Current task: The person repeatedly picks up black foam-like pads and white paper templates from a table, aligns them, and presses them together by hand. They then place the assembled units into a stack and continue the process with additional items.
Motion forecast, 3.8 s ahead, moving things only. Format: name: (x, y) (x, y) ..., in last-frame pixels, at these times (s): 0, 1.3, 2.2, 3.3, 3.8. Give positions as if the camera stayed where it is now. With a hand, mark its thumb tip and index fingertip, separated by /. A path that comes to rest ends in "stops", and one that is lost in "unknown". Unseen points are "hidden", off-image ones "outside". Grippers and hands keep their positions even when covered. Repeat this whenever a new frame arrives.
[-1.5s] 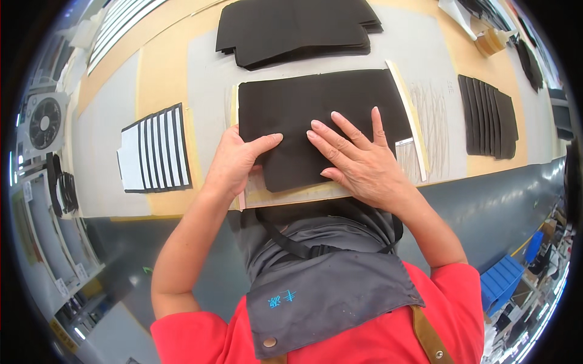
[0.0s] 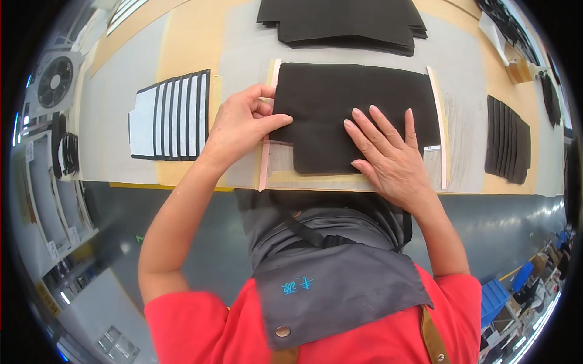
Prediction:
left hand: (288, 118)/(278, 102) (291, 119)/(278, 98) (293, 121)/(279, 94) (297, 184)/(286, 150) (300, 180)/(288, 143)

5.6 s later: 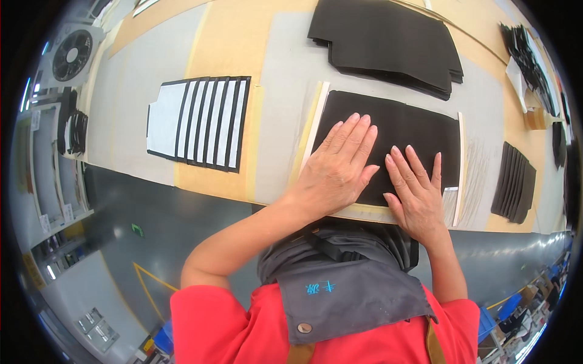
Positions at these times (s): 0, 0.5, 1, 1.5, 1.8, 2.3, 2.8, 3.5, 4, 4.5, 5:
left hand: (370, 168)/(372, 129) (370, 150)/(383, 116) (377, 145)/(397, 116) (376, 161)/(378, 125) (372, 151)/(362, 110) (363, 143)/(357, 104) (362, 199)/(380, 191) (365, 215)/(389, 194) (377, 219)/(394, 197) (366, 211)/(385, 178) (354, 207)/(371, 172)
right hand: (386, 195)/(387, 157) (380, 197)/(383, 159) (379, 195)/(383, 157) (388, 193)/(388, 156) (387, 193)/(387, 156) (390, 183)/(396, 147) (395, 208)/(394, 184) (391, 158)/(393, 126) (409, 139)/(401, 111) (409, 138)/(402, 109) (464, 185)/(468, 160)

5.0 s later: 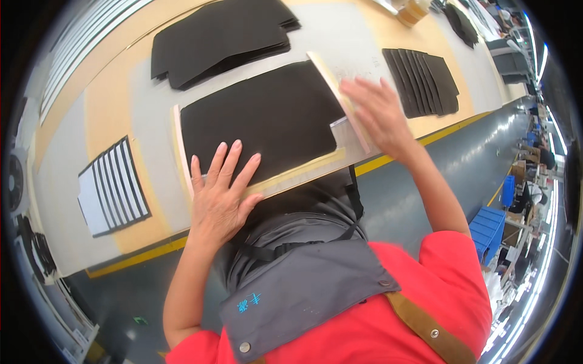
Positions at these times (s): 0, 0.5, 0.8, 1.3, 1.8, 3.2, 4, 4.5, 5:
wide notched black panel: (264, 120) (260, 119) (261, 120) (259, 127) (261, 128) (262, 136) (262, 127) (257, 121) (260, 117)
left hand: (259, 194)/(254, 157) (258, 198)/(249, 160) (260, 197)/(250, 157) (284, 148)/(273, 104) (274, 140)/(258, 102) (260, 133)/(256, 98) (273, 127)/(266, 87) (322, 173)/(308, 123) (277, 175)/(244, 132)
right hand: (355, 111)/(343, 88) (340, 143)/(331, 120) (340, 145)/(332, 121) (299, 120)/(294, 78) (282, 119)/(270, 83) (274, 123)/(258, 87) (334, 52)/(325, 47) (306, 60)/(310, 55) (306, 55)/(312, 52)

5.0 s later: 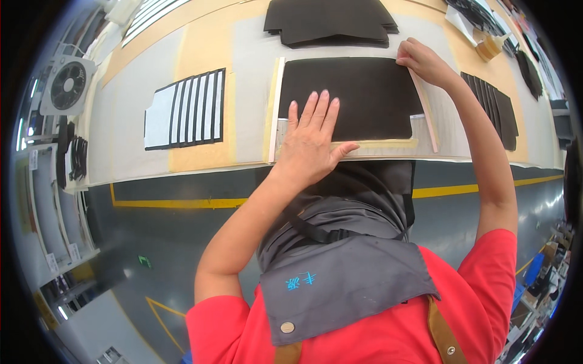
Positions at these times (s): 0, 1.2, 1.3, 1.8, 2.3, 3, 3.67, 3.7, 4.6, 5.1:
wide notched black panel: (351, 96) (365, 67) (355, 36) (335, 19) stops
small black pad: (507, 120) (507, 120) (507, 120) (507, 120) (505, 120) (499, 119) (475, 80) (461, 78) (377, 102) (383, 101)
left hand: (354, 147)/(337, 100) (303, 70)/(292, 53) (296, 43)/(290, 37) (329, 12)/outside (329, 21)/outside (306, 49)/(308, 43) (372, 79)/(375, 65) (374, 75)/(378, 65) (354, 90)/(361, 69) (381, 99)/(391, 84)
right hand: (400, 59)/(404, 58) (431, 46)/(428, 47) (419, 19)/(417, 21) (391, 4)/outside (512, 112)/(512, 110) (508, 118)/(512, 122) (501, 90)/(493, 80) (484, 86)/(475, 77) (408, 109)/(413, 96) (428, 108)/(426, 94)

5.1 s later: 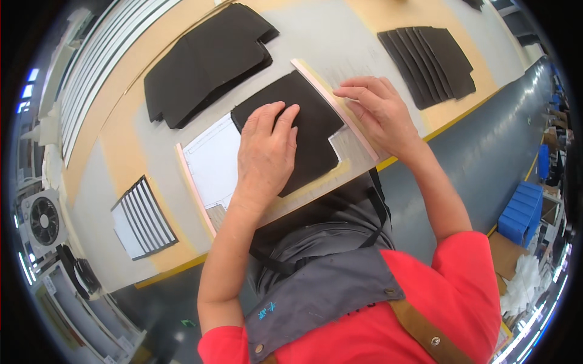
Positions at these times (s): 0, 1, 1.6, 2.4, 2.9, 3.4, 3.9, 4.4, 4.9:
black pad with white backing: (125, 231) (125, 231) (125, 231) (125, 231) (125, 231) (125, 231) (125, 231) (141, 217) (86, 281)
left hand: (291, 129)/(294, 107) (302, 110)/(304, 87) (298, 107)/(302, 85) (299, 108)/(304, 84) (301, 109)/(305, 86) (302, 105)/(308, 85) (232, 117)/(222, 92) (137, 226)/(132, 224) (92, 270)/(90, 269)
right hand: (350, 108)/(339, 95) (348, 130)/(329, 118) (349, 127)/(329, 117) (351, 128)/(336, 120) (352, 129)/(340, 124) (352, 127)/(341, 124) (397, 100)/(367, 88) (362, 121)/(327, 113) (317, 129)/(280, 132)

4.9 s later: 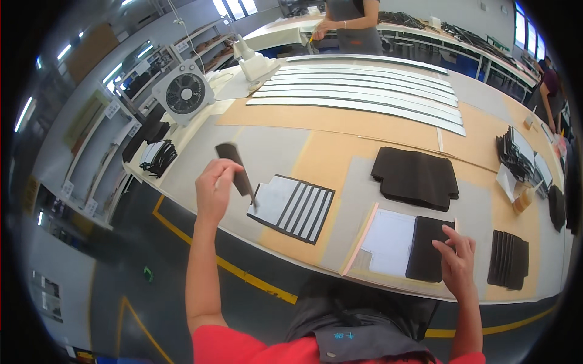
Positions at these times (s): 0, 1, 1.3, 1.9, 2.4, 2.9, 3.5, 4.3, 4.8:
black pad with white backing: (237, 171) (415, 269) (398, 267) (390, 251) (379, 226) (389, 232) (391, 237) stops
left hand: (236, 174)/(235, 171) (397, 266)/(406, 247) (388, 266)/(390, 246) (384, 260)/(384, 253) (362, 233)/(362, 222) (376, 238)/(376, 230) (380, 242)/(378, 234) stops
right hand: (447, 256)/(437, 244) (416, 272)/(415, 258) (409, 272)/(412, 261) (397, 272)/(404, 266) (420, 273)/(424, 249) (413, 283)/(418, 255) stops

